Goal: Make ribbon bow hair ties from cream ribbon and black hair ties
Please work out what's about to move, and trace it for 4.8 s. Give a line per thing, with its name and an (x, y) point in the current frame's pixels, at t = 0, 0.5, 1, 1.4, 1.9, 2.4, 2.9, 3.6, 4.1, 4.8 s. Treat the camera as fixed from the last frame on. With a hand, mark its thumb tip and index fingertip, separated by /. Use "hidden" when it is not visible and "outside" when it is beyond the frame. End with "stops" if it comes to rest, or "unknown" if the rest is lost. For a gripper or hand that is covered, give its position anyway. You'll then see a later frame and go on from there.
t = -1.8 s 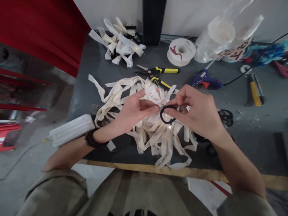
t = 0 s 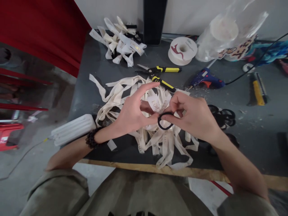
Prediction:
left hand: (161, 116)/(161, 85) (161, 114)/(160, 86) (161, 107)/(158, 85) (161, 107)/(155, 82) (158, 108)/(154, 81) (156, 110)/(154, 79) (156, 111)/(154, 82) (160, 107)/(155, 80) (159, 107)/(156, 87) (162, 112)/(153, 94)
right hand: (166, 116)/(176, 111) (164, 115)/(174, 112) (165, 111)/(173, 108) (165, 108)/(168, 107) (166, 108)/(165, 109) (166, 109)/(165, 110) (166, 108)/(165, 109) (165, 106)/(162, 109) (163, 99)/(162, 104) (158, 109)/(164, 99)

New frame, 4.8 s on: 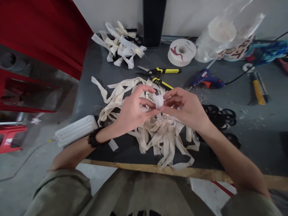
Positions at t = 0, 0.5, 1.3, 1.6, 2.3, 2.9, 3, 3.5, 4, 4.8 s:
left hand: (162, 112)/(154, 95) (162, 111)/(153, 96) (159, 106)/(159, 99) (162, 107)/(158, 108) (161, 108)/(156, 110) (158, 106)/(154, 110) (159, 108)/(156, 110) (157, 109)/(150, 108) (159, 105)/(157, 104) (157, 101)/(156, 101)
right hand: (158, 109)/(164, 100) (160, 108)/(164, 98) (163, 105)/(166, 93) (163, 106)/(166, 93) (167, 106)/(165, 93) (164, 108)/(163, 93) (165, 107)/(163, 93) (165, 107)/(158, 98) (163, 107)/(159, 93) (168, 98)/(174, 81)

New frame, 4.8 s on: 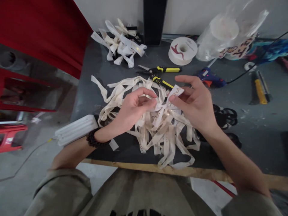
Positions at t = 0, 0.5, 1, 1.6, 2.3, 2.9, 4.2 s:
cream ribbon bow with black hair tie: (164, 106) (166, 104) (163, 100) (157, 101) (156, 100) (163, 97) (160, 99)
left hand: (157, 100)/(157, 100) (162, 108)/(160, 109) (158, 104)/(156, 105) (152, 105)/(152, 109) (150, 103)/(153, 106) (158, 100)/(158, 95) (163, 111)/(154, 95)
right hand: (168, 97)/(174, 80) (160, 108)/(164, 89) (157, 107)/(164, 89) (162, 108)/(161, 87) (160, 107)/(155, 101) (160, 104)/(165, 83) (163, 101)/(177, 85)

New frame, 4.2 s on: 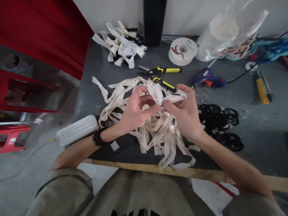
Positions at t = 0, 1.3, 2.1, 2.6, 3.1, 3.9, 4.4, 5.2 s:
cream ribbon bow with black hair tie: (160, 99) (156, 98) (155, 96) (152, 95) (155, 99) (133, 50) (125, 35) (125, 35)
left hand: (163, 111)/(154, 95) (156, 98)/(149, 97) (158, 99)/(146, 83) (154, 95)/(144, 82) (156, 101)/(145, 88) (136, 59)/(128, 33) (150, 66)/(154, 48) (142, 116)/(145, 119)
right hand: (164, 102)/(178, 86) (159, 105)/(158, 100) (161, 99)/(166, 120) (194, 81)/(177, 111) (216, 79)/(184, 107) (205, 79)/(177, 109) (170, 95)/(168, 109) (170, 113)/(169, 118)

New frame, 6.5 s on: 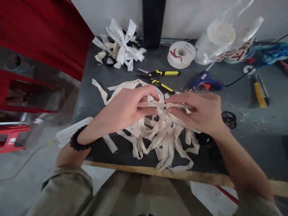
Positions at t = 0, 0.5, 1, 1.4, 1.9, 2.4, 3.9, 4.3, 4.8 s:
cream ribbon strip: (162, 105) (159, 111) (159, 112) (158, 110) (154, 111) (155, 110) (154, 108) (155, 110) (155, 114)
left hand: (156, 111)/(154, 104) (150, 107)/(149, 110) (149, 103)/(149, 108) (150, 106)/(150, 111) (141, 108)/(139, 113) (137, 108)/(135, 112) (133, 105)/(129, 110) (133, 108)/(130, 111) (133, 118)/(129, 124)
right hand: (166, 111)/(164, 106) (165, 110)/(162, 108) (163, 111)/(162, 115) (164, 111)/(165, 113) (165, 112)/(165, 115) (171, 109)/(169, 112) (173, 110)/(175, 113) stops

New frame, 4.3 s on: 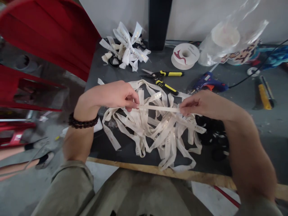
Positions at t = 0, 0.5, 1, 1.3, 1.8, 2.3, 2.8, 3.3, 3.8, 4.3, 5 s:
cream ribbon strip: (159, 109) (159, 113) (158, 109) (157, 110) (158, 141) (163, 146) (160, 152) (167, 112) (167, 107) (170, 114) (173, 108)
left hand: (138, 106)/(134, 110) (138, 116)/(134, 121) (134, 105)/(128, 108) (135, 112)/(133, 115) (125, 175)/(119, 161) (139, 158)/(138, 167) (134, 168)/(139, 166) (160, 122)/(157, 120) (157, 108)/(152, 102) (162, 110)/(154, 107) (174, 112)/(168, 107)
right hand: (177, 111)/(180, 114) (178, 110)/(180, 113) (178, 112)/(181, 115) (178, 109)/(178, 110) (170, 130)/(171, 135) (190, 157)/(188, 157) (194, 194)/(189, 177) (178, 108)/(179, 106) (178, 105)/(181, 103) (178, 107)/(179, 103) (173, 112)/(180, 112)

